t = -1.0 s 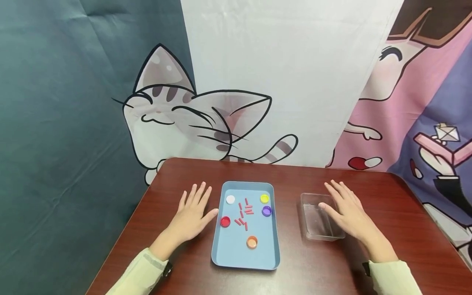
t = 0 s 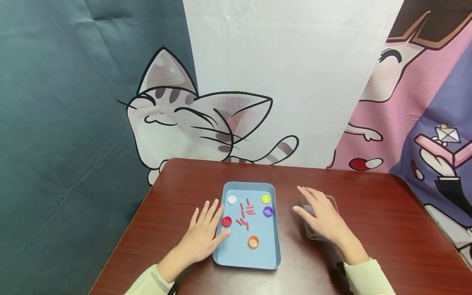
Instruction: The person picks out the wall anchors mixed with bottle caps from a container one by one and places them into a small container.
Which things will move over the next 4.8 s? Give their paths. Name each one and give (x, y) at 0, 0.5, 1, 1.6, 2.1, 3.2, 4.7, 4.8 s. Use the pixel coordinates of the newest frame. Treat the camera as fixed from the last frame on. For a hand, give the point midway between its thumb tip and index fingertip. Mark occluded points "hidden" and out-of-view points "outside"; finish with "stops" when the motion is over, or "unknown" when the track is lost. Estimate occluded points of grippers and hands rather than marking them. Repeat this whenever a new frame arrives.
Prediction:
small red wall anchor: (247, 226) (247, 226) (247, 226) (247, 226) (247, 226) (247, 226) (262, 216) (264, 214)
left hand: (225, 219) (228, 230) unknown
right hand: (297, 199) (283, 202) (269, 208) (256, 217) (248, 223) (247, 229) (261, 219) (263, 218)

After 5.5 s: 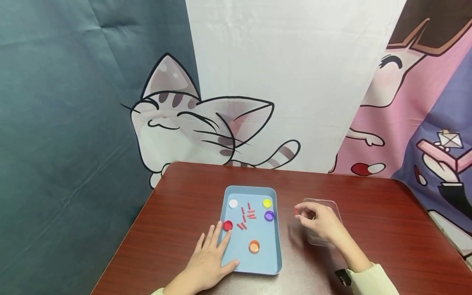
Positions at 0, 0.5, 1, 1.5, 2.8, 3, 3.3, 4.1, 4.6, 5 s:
small red wall anchor: (296, 212) (313, 209) (319, 209) (320, 220) stops
right hand: (298, 215) (316, 213) (322, 212) (323, 211) (276, 214) (271, 216) (262, 219) (249, 225) (245, 228) (243, 229)

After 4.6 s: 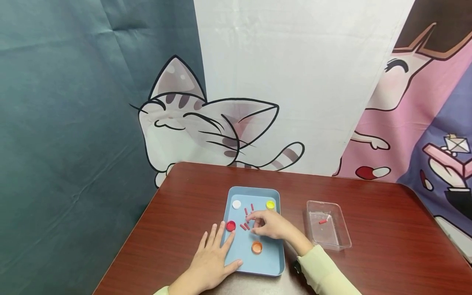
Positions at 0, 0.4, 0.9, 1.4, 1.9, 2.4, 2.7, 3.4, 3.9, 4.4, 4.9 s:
small red wall anchor: (247, 226) (247, 226) (247, 226) (247, 226) (247, 226) (253, 220) (262, 216) (283, 216) (297, 217) (311, 216) (323, 216)
right hand: (248, 228) (246, 230) (245, 229) (246, 230) (246, 230) (251, 224) (261, 221) (283, 219) (297, 221) (312, 221) (325, 220)

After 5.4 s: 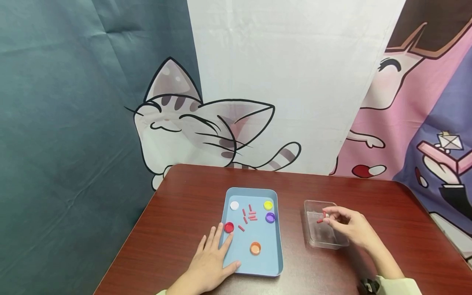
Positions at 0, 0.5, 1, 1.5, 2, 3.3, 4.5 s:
small red wall anchor: (324, 216) hidden hidden hidden hidden (324, 230) (324, 230)
right hand: (326, 218) (325, 217) (310, 218) (293, 216) (278, 218) (250, 226) (240, 231)

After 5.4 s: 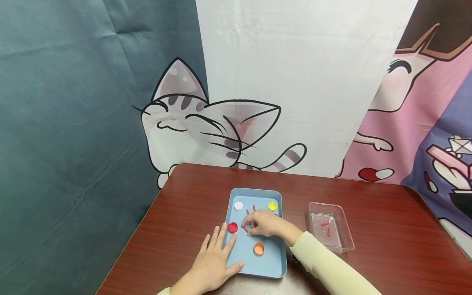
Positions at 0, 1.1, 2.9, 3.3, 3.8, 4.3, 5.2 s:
small red wall anchor: (246, 229) (254, 224) (299, 217) (307, 220) (317, 220) (320, 218) (319, 226)
right hand: (245, 233) (253, 229) (300, 221) (308, 223) (317, 224) (321, 222) (316, 216)

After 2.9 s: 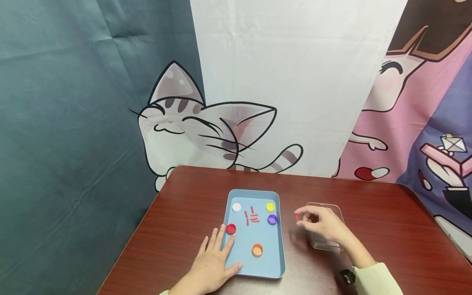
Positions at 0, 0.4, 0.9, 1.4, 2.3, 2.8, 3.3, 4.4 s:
small red wall anchor: (296, 217) (305, 219) (314, 219) (317, 218) (316, 225) stops
right hand: (297, 221) (305, 223) (314, 224) (318, 221) (313, 216) (296, 212) (282, 213) (268, 212)

